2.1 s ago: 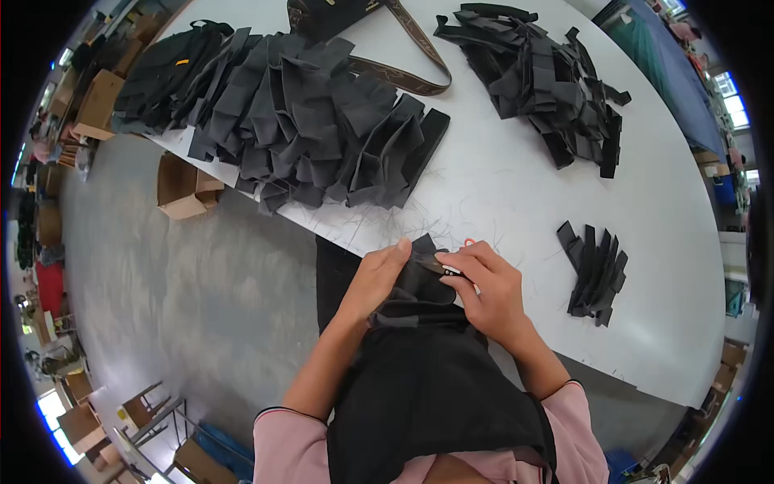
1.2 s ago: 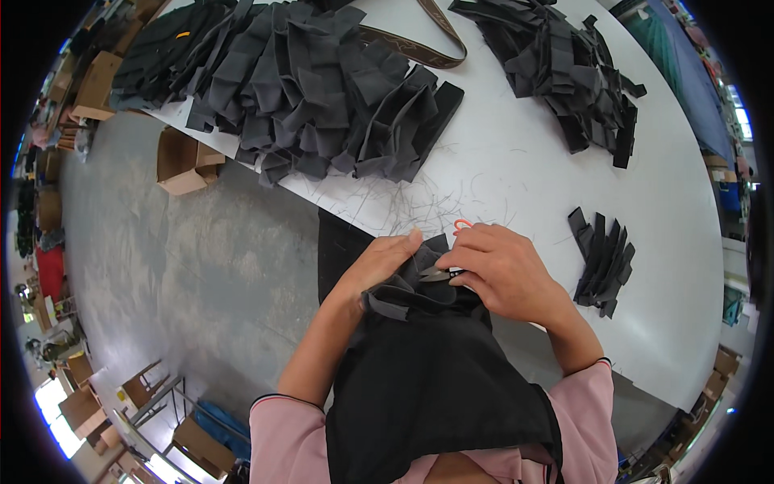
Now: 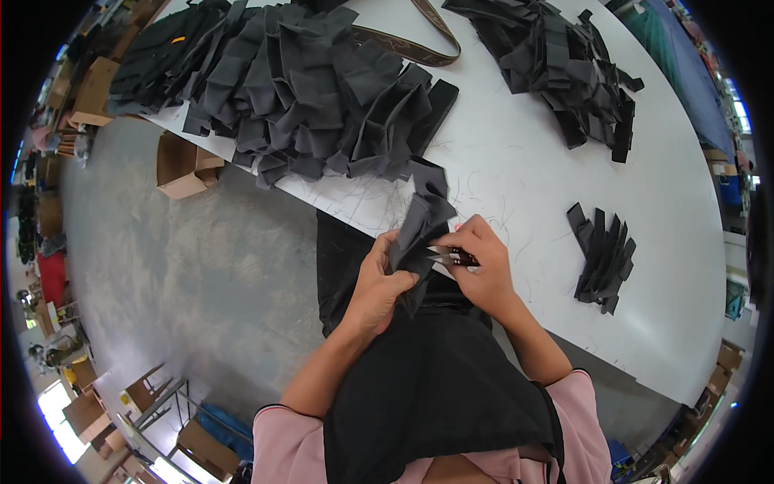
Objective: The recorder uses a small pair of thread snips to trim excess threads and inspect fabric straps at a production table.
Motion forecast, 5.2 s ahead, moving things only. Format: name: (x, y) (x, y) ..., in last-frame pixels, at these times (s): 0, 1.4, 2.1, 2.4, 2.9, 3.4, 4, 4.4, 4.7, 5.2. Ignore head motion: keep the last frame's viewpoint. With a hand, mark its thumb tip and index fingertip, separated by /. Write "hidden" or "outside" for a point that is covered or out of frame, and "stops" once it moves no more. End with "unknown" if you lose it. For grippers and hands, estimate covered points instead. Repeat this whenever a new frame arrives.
small metal thread snips: (451, 257) (437, 277) (445, 275) (443, 270) (448, 268) (439, 270) (448, 271) (437, 252) (446, 246) (429, 272)
dark gray fabric strap with loops: (417, 236) (394, 230) (397, 227) (399, 226) (397, 227) (400, 225) (397, 226) (394, 230) (388, 230) (377, 213)
left hand: (417, 275)/(410, 233) (404, 261)/(381, 223) (406, 262)/(387, 225) (409, 261)/(390, 225) (407, 260)/(394, 227) (410, 264)/(396, 229) (408, 263)/(394, 227) (406, 263)/(391, 225) (403, 244)/(394, 217) (357, 204)/(399, 195)
right hand: (449, 259)/(441, 241) (439, 288)/(439, 268) (442, 285)/(444, 264) (444, 282)/(446, 260) (445, 276)/(445, 258) (440, 281)/(443, 264) (446, 280)/(447, 263) (436, 271)/(434, 256) (434, 259)/(438, 238) (407, 274)/(410, 262)

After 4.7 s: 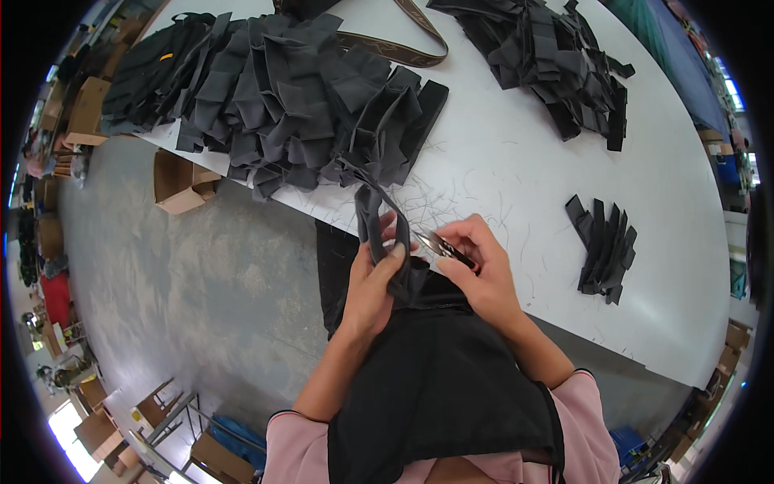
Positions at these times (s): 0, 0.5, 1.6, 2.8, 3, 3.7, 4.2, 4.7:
small metal thread snips: (445, 249) (429, 275) (414, 291) (422, 297) (429, 261) (446, 281) (446, 271) (456, 275)
dark gray fabric strap with loops: (387, 236) (374, 220) hidden (378, 221) (379, 218) (381, 227) (382, 232) (386, 232)
left hand: (402, 249)/(392, 222) (354, 212)/(396, 200) unknown
right hand: (434, 263)/(436, 242) (408, 279)/(410, 267) (419, 299)/(426, 282) (427, 296)/(432, 285) (427, 270)/(434, 254) (443, 281)/(450, 270) (442, 275)/(452, 263) (453, 278)/(464, 267)

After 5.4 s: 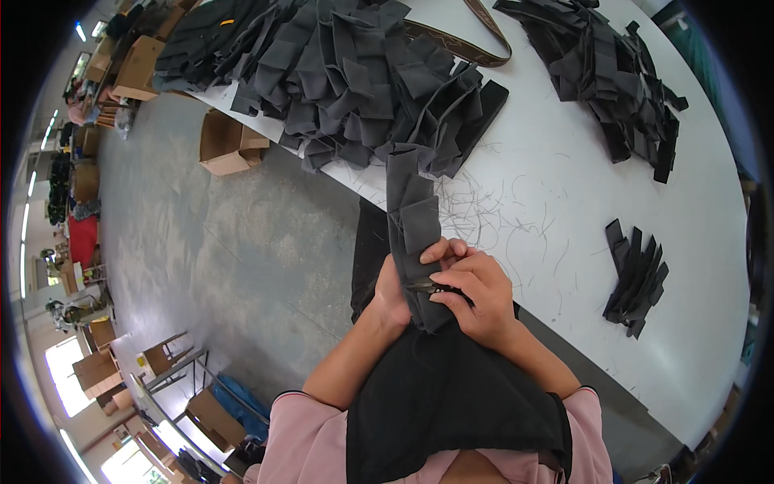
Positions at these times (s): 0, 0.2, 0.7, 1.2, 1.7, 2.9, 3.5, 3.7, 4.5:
small metal thread snips: (433, 288) (428, 289) (442, 278) (481, 254) (476, 243) (463, 253) (507, 228) (506, 237) (514, 241)
dark gray fabric strap with loops: (415, 236) (419, 236) (420, 224) (423, 242) (430, 247) (441, 253) (456, 274) (452, 272) (452, 235)
left hand: (417, 226)/(422, 263) (430, 244)/(425, 263) (405, 231)/(444, 247) (415, 236)/(429, 221) (425, 241)/(438, 232) (443, 256)/(451, 244) (451, 286)/(463, 248) (450, 249)/(471, 228) (465, 257)/(469, 218)
right hand: (437, 293)/(440, 278) (434, 295)/(437, 280) (426, 284)/(437, 249) (475, 261)/(482, 233) (487, 252)/(483, 232) (469, 262)/(470, 241) (479, 237)/(479, 229) (479, 239)/(482, 224) (510, 238)/(503, 217)

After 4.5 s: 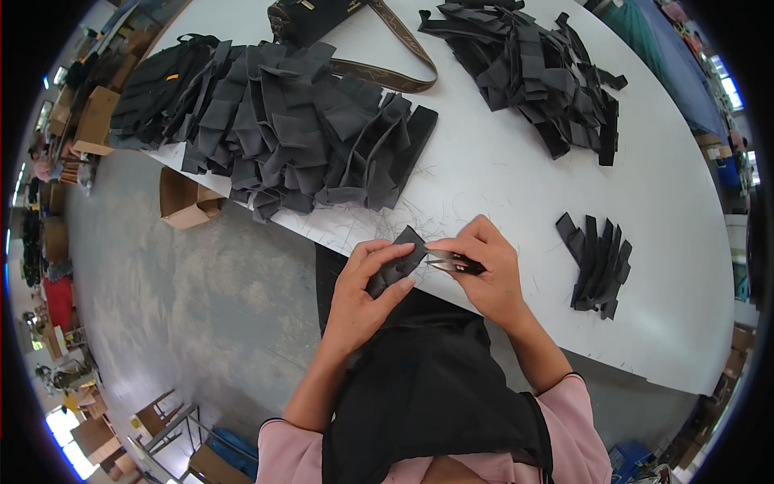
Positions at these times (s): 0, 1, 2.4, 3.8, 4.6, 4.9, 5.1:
small metal thread snips: (455, 261) (450, 265) (451, 257) (419, 277) (422, 297) (431, 284) (436, 298)
dark gray fabric strap with loops: (394, 266) (378, 262) (387, 278) (396, 285) (393, 290) (388, 281) (384, 276)
left hand: (410, 284)/(408, 248) (395, 276)/(396, 244) (396, 274)/(398, 262) (407, 289)/(392, 250) (396, 289)/(399, 280) (388, 282)/(388, 266) (386, 280)/(384, 254)
right hand: (452, 259)/(439, 241) (445, 273)/(451, 254) (445, 262)/(453, 245) (421, 282)/(423, 268) (406, 297)/(417, 292) (420, 290)/(425, 275) (435, 307)/(441, 286)

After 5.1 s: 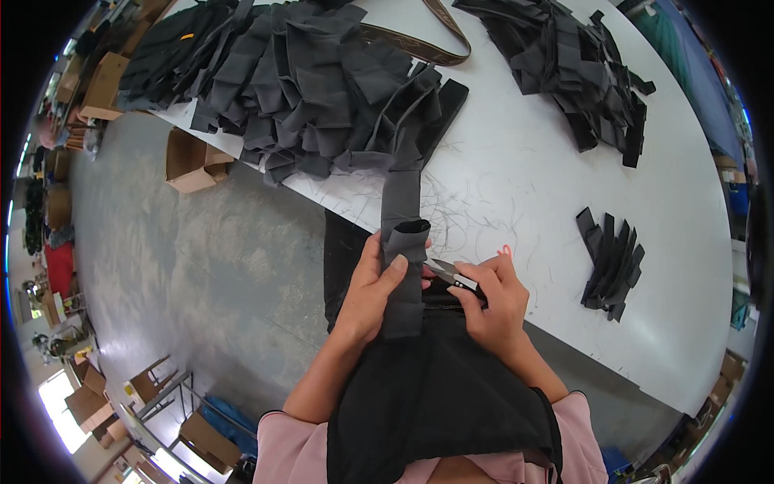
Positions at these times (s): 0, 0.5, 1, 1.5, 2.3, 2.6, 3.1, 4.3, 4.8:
small metal thread snips: (456, 278) (443, 276) (448, 275) (429, 287) (469, 264) (459, 257) (445, 257) (436, 249) (430, 296)
dark gray fabric strap with loops: (403, 250) (407, 254) (407, 261) (410, 280) (403, 263) (407, 267) (416, 269) (425, 260) (360, 218)
left hand: (406, 254)/(403, 227) (409, 259)/(408, 233) (409, 265)/(410, 239) (413, 295)/(419, 250) (408, 279)/(410, 241) (411, 285)/(413, 245) (417, 290)/(418, 240) (424, 291)/(417, 243) (349, 206)/(356, 198)
right hand: (454, 288)/(462, 266) (447, 283)/(449, 265) (449, 282)/(451, 266) (440, 293)/(435, 277) (465, 270)/(469, 250) (458, 261)/(461, 243) (450, 266)/(450, 240) (457, 260)/(446, 239) (438, 305)/(433, 286)

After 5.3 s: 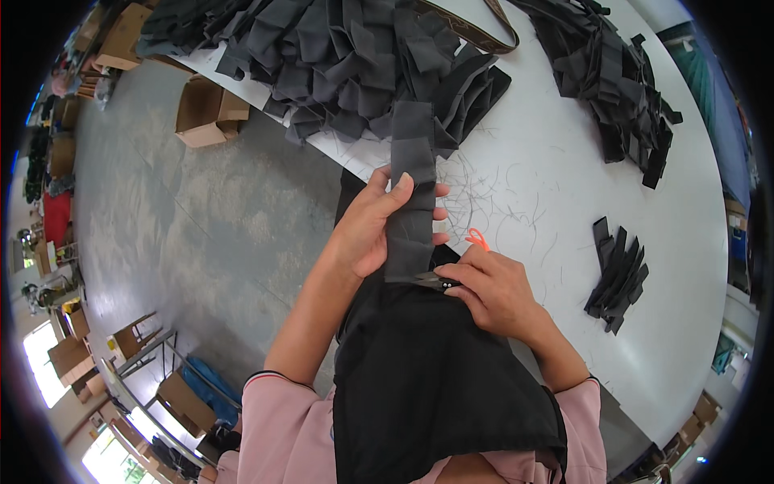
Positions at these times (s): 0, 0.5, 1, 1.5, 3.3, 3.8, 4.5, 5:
small metal thread snips: (437, 282) (436, 289) (447, 290) (436, 281) (430, 299) (489, 271) (482, 249) (462, 266)
dark gray fabric strap with loops: (412, 194) (426, 206) (422, 198) (409, 180) (414, 178) (411, 180) stops
left hand: (406, 171)/(417, 169) (422, 188)/(430, 188) (417, 178)/(424, 178) (397, 161)/(406, 156) (414, 161)/(408, 145) (416, 164)/(399, 142) (415, 172)/(405, 149) (412, 176)/(401, 154)
right hand: (453, 289)/(447, 273) (453, 299)/(445, 283) (460, 302)/(453, 283) (445, 291)/(447, 269) (445, 297)/(435, 287) (461, 279)/(474, 259) (467, 262)/(483, 242) (470, 277)/(476, 258)

